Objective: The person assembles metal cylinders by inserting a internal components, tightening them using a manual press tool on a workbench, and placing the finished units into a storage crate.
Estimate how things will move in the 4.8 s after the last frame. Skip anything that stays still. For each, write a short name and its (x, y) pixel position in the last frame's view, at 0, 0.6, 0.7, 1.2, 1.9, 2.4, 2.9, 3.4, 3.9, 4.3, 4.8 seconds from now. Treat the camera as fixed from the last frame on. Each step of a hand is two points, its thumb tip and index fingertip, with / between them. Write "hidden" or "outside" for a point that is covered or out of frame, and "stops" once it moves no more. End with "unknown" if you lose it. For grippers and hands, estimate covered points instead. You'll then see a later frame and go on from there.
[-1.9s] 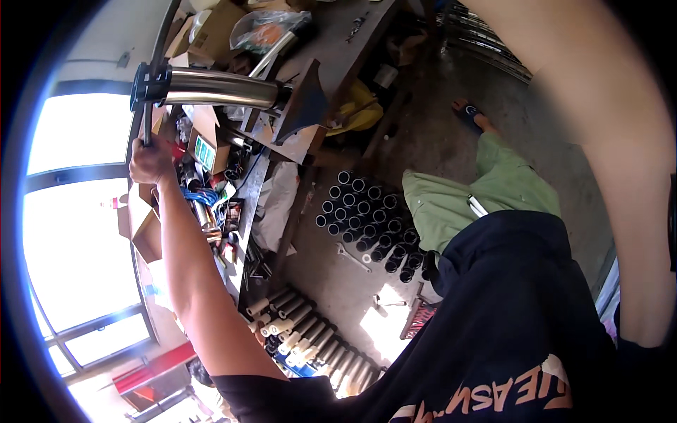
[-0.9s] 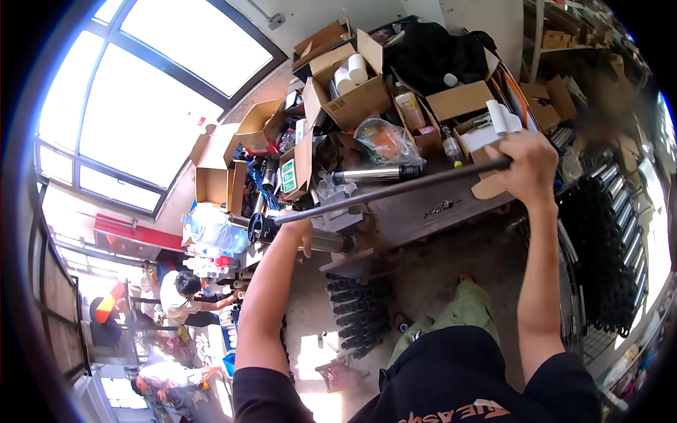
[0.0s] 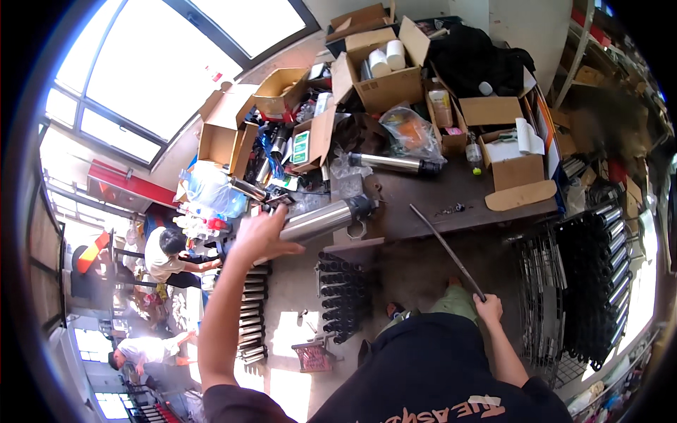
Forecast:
long dark metal rod: (449, 252) (449, 234) (448, 232) (449, 240) (418, 208) (344, 155) (316, 169) (301, 153) (332, 160) (449, 145) (414, 208)
steel cylinder with black end caps: (317, 221) (343, 265) (340, 268) (331, 268) (317, 243) (314, 218) (323, 221) (323, 221) (323, 221) (326, 238) (286, 234)
left hand: (302, 250)/(284, 220) (326, 258)/(362, 254) (323, 257)/(359, 255) (320, 261)/(352, 253) (309, 234)/(326, 226) (291, 213)/(314, 212) (225, 227)/(232, 229) (233, 240)/(228, 234) (271, 227)/(289, 215) (302, 241)/(318, 222) (261, 266)/(301, 234)
right hand: (477, 294)/(481, 299) (478, 277)/(483, 285) (477, 276)/(482, 283) (475, 285)/(479, 291) (481, 239)/(494, 244) (396, 117)/(408, 103) (395, 133)/(399, 123) (396, 124)/(397, 112) (415, 126)/(416, 118) (495, 133)/(502, 137) (434, 259)/(440, 267)

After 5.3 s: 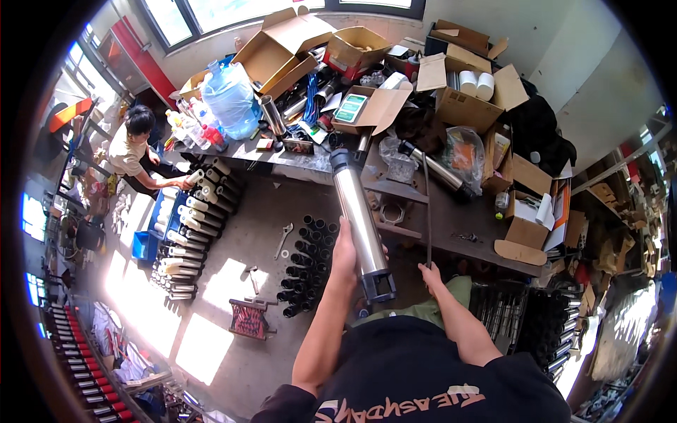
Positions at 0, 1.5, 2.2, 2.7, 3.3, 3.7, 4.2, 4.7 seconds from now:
long dark metal rod: (428, 209) (420, 219) (421, 226) (430, 246) (430, 246) (430, 246) (430, 246) hidden
steel cylinder with black end caps: (360, 222) (376, 217) (387, 215) (423, 223) (509, 361) (519, 333) hidden hidden
left hand: (340, 218)/(372, 226) (355, 209)/(393, 215) (368, 211)/(408, 217) (412, 234)/(423, 231) (400, 312)/(393, 299) (405, 312)/(400, 305) (316, 330)/(313, 334) (321, 309)/(308, 309)
right hand: (419, 263)/(424, 268) (412, 270)/(426, 268) (425, 265)/(434, 266) (446, 296)/(445, 283) (496, 379)/(498, 382) (522, 343)/(520, 348) (462, 326)/(462, 327) (440, 277)/(441, 278)

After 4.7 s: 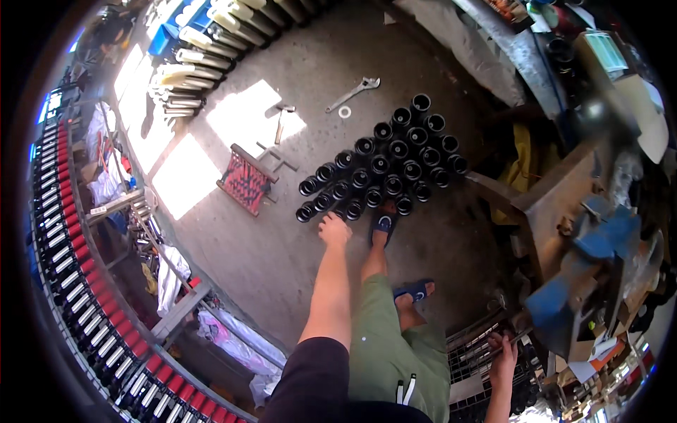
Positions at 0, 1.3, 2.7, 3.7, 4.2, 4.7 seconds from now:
right hand: (507, 337)/(504, 330) (472, 402)/(461, 405) outside unknown

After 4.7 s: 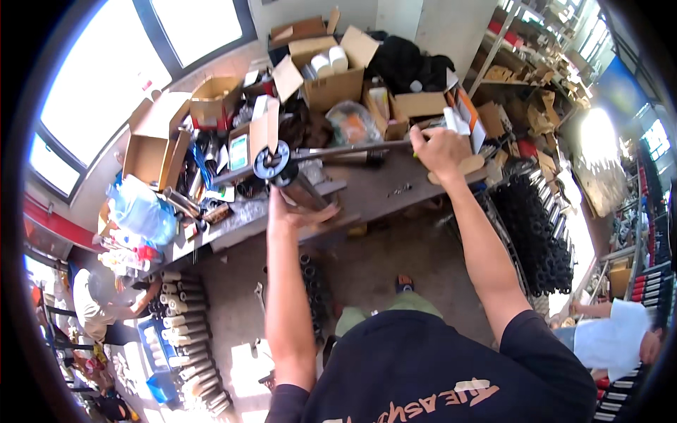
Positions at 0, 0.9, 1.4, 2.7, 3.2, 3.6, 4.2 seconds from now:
long dark metal rod: (328, 152) (382, 203) (374, 213) (370, 208) stops
steel cylinder with black end caps: (297, 188) (351, 185) (348, 205) (322, 236) (323, 224) (319, 215) (319, 228)
left hand: (269, 172)/(282, 170) (359, 212)/(369, 186) (330, 232)/(370, 205) (292, 235)/(326, 221) (298, 229)/(323, 197) (291, 229)/(339, 208) (294, 234)/(343, 226)
right hand: (417, 130)/(426, 137) (405, 237)/(414, 244) (388, 241)/(392, 244) (434, 267)/(443, 263) (425, 263)/(430, 262) (428, 269)/(432, 267) (425, 272)/(430, 271)

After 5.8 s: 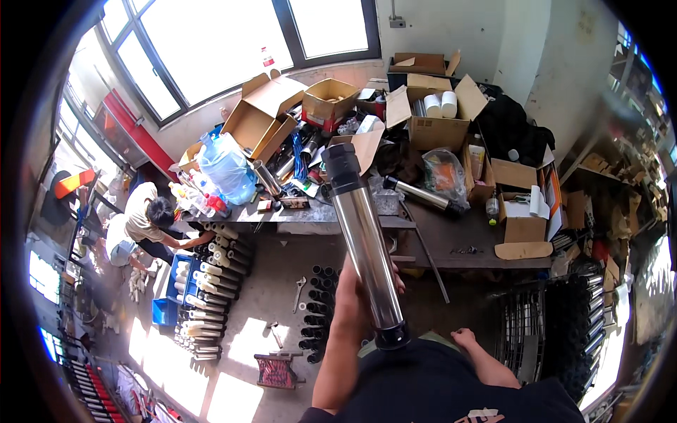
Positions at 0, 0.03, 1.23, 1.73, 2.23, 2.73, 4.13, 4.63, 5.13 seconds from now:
steel cylinder with black end caps: (367, 249) (367, 247) (365, 257) (366, 248) (371, 250) (371, 253) (380, 252) (407, 254) (536, 323)
left hand: (336, 262)/(374, 240) (333, 265)/(367, 240) (343, 245)/(380, 243) (344, 240)/(382, 240) (349, 241)/(385, 245) (352, 243)/(386, 252) (355, 246)/(391, 254) (426, 299)/(404, 260) (498, 317)/(498, 302)
right hand: (451, 332)/(455, 334) (451, 333)/(455, 334) (450, 331)/(454, 331) (451, 338)/(455, 338) (446, 300)/(455, 291) (431, 285)/(435, 292) (434, 299)/(443, 294) (441, 292)/(446, 282) (518, 353)/(527, 351)

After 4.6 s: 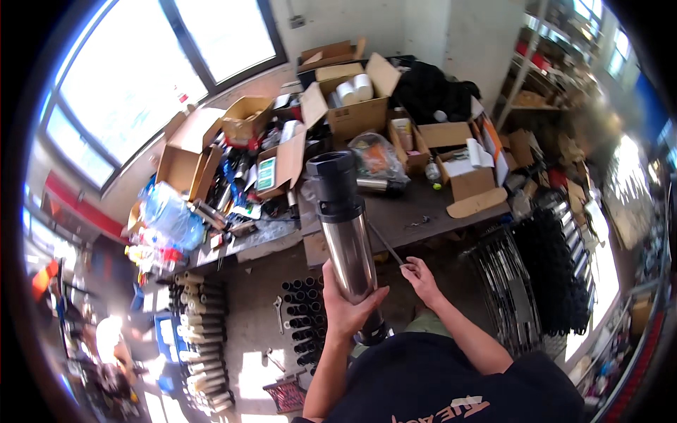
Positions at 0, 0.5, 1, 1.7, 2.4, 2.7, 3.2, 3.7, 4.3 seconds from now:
long dark metal rod: (379, 236) (376, 238) (376, 238) (393, 245) (411, 252) (404, 249) (434, 260) (421, 246) (388, 150)
steel cylinder with black end caps: (348, 252) (512, 265) (522, 261) hidden hidden hidden hidden hidden hidden
steel cylinder with black end caps: hidden hidden hidden (317, 363) (323, 375) (281, 344) (301, 216) (315, 222) (311, 216)
left hand: (382, 288)/(348, 258) (466, 277)/(462, 263) (385, 328)/(383, 332) (341, 358)/(335, 365) (341, 403)/(346, 407) (316, 343)/(292, 336) (289, 188)/(282, 190) (329, 222)/(315, 198) (327, 210)/(315, 196)
right hand: (403, 271)/(406, 259) (504, 300)/(513, 294) (531, 273)/(538, 270) (434, 268)/(437, 260) (440, 270)/(441, 275) (439, 284)/(445, 289) (459, 309)/(465, 318) (450, 306)/(456, 317) (457, 125)/(468, 124)

